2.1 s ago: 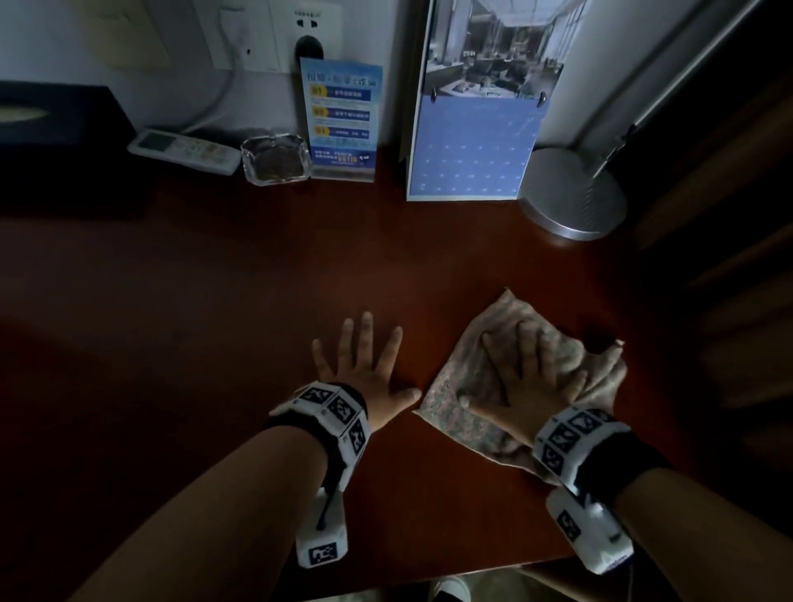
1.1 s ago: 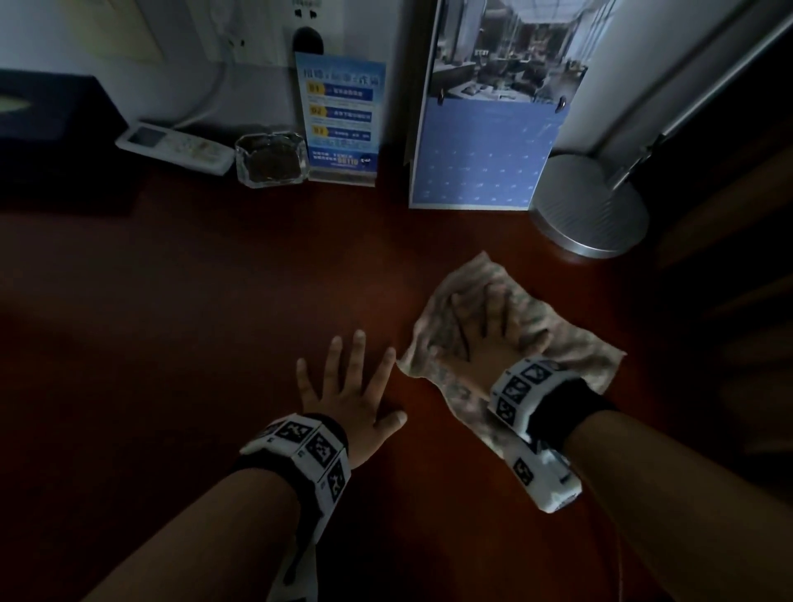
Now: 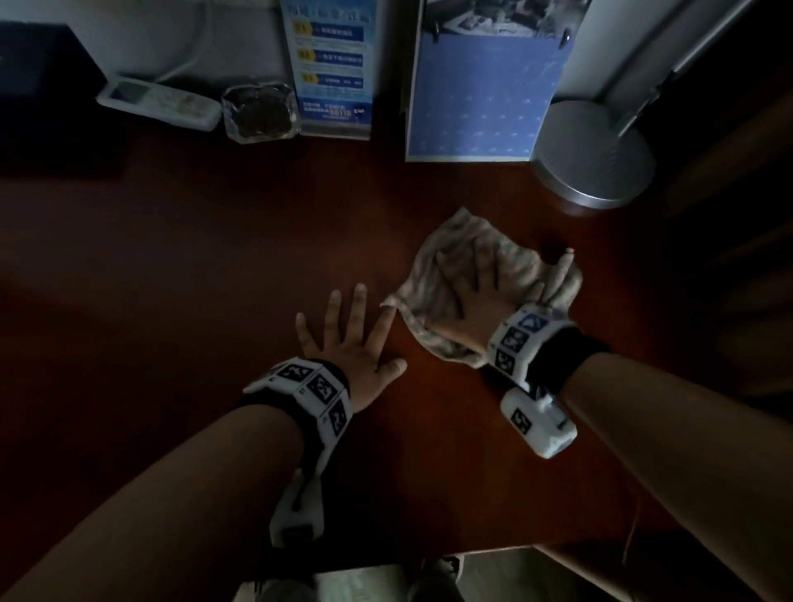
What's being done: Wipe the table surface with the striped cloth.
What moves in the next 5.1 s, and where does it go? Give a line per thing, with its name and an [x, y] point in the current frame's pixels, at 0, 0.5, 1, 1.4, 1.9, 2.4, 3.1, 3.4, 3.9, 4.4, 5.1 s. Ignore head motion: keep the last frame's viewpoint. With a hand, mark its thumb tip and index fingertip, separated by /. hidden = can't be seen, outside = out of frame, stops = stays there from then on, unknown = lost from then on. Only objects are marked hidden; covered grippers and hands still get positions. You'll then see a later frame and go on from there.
striped cloth: [481, 285] [470, 446] [507, 476] [524, 466] [566, 452] [564, 453] [574, 337] [584, 335] [596, 283] [524, 264] [614, 284]
left hand: [407, 361]/[391, 303] [406, 359]/[390, 303] [407, 359]/[390, 302] [407, 357]/[390, 300] [409, 359]/[392, 302] [409, 358]/[391, 300] [484, 345]/[465, 289] stops
right hand: [419, 316]/[445, 248] [402, 501]/[427, 402] [438, 501]/[459, 421] [438, 470]/[469, 408] [501, 445]/[542, 384] [485, 430]/[528, 381] [511, 295]/[561, 258] [521, 317]/[541, 276] [548, 255]/[573, 218] [493, 249]/[507, 203] [574, 261]/[602, 220]

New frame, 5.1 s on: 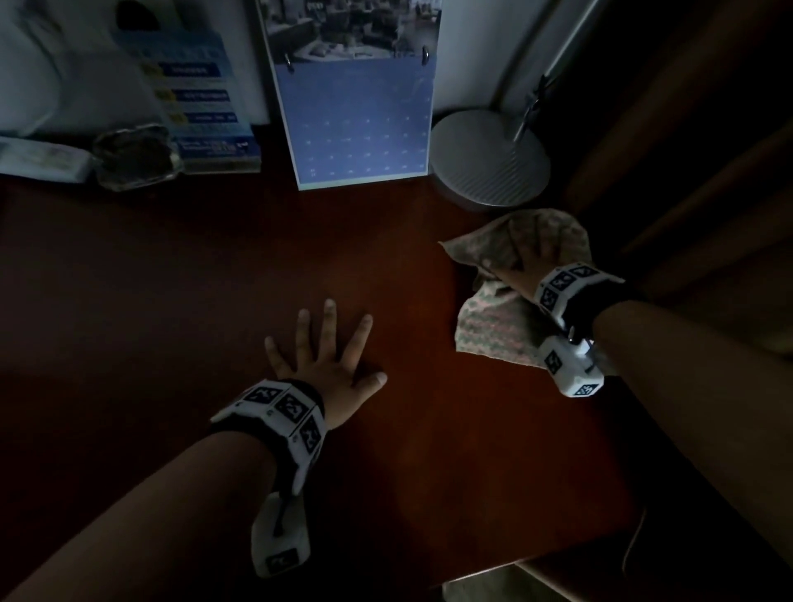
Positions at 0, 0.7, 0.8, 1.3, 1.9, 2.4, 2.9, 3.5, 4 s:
striped cloth: [523, 288] [573, 426] [556, 432] [476, 462] [376, 498] [266, 442] [408, 402] [123, 398] [92, 525]
left hand: [389, 376]/[369, 317] [388, 372]/[368, 315] [392, 370]/[368, 313] [423, 465]/[435, 398] [421, 529]/[434, 468] [326, 455]/[298, 351] [449, 449]/[450, 351] [192, 384]/[133, 312] [162, 519]/[126, 415]
right hand: [480, 270]/[505, 226] [538, 422]/[557, 355] unknown

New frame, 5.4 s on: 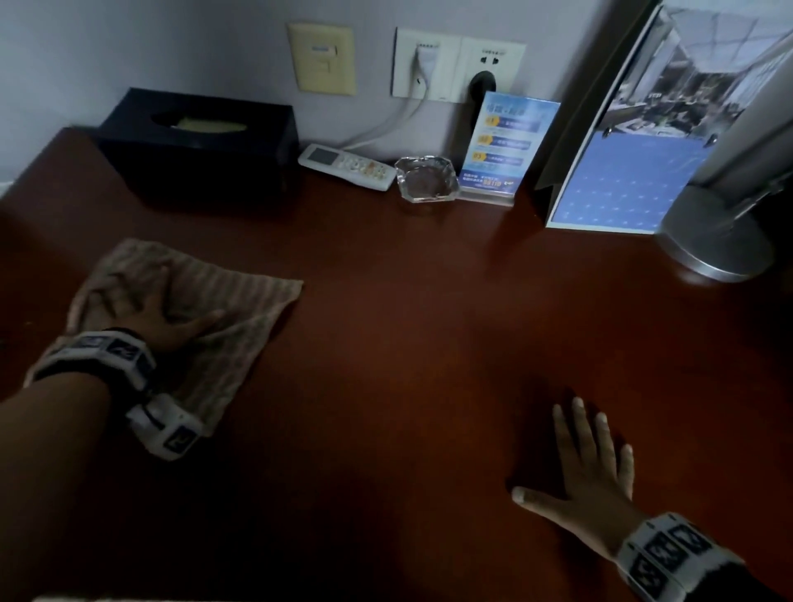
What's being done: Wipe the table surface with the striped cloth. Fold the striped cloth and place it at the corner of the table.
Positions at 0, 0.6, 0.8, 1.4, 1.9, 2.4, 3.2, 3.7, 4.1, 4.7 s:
striped cloth: [174, 325] [384, 413] [399, 438] [393, 500] [368, 517] [66, 453] outside outside outside outside
left hand: [231, 316]/[170, 266] [455, 459]/[416, 364] [463, 483]/[437, 393] [369, 584]/[393, 515] [258, 517]/[288, 474] outside outside outside outside outside
right hand: [514, 493]/[555, 407] [504, 487]/[557, 403] [493, 455]/[491, 388] outside/[442, 481] [452, 527]/[438, 511] [299, 380]/[243, 365] [48, 235]/outside outside outside [25, 145]/[23, 146]

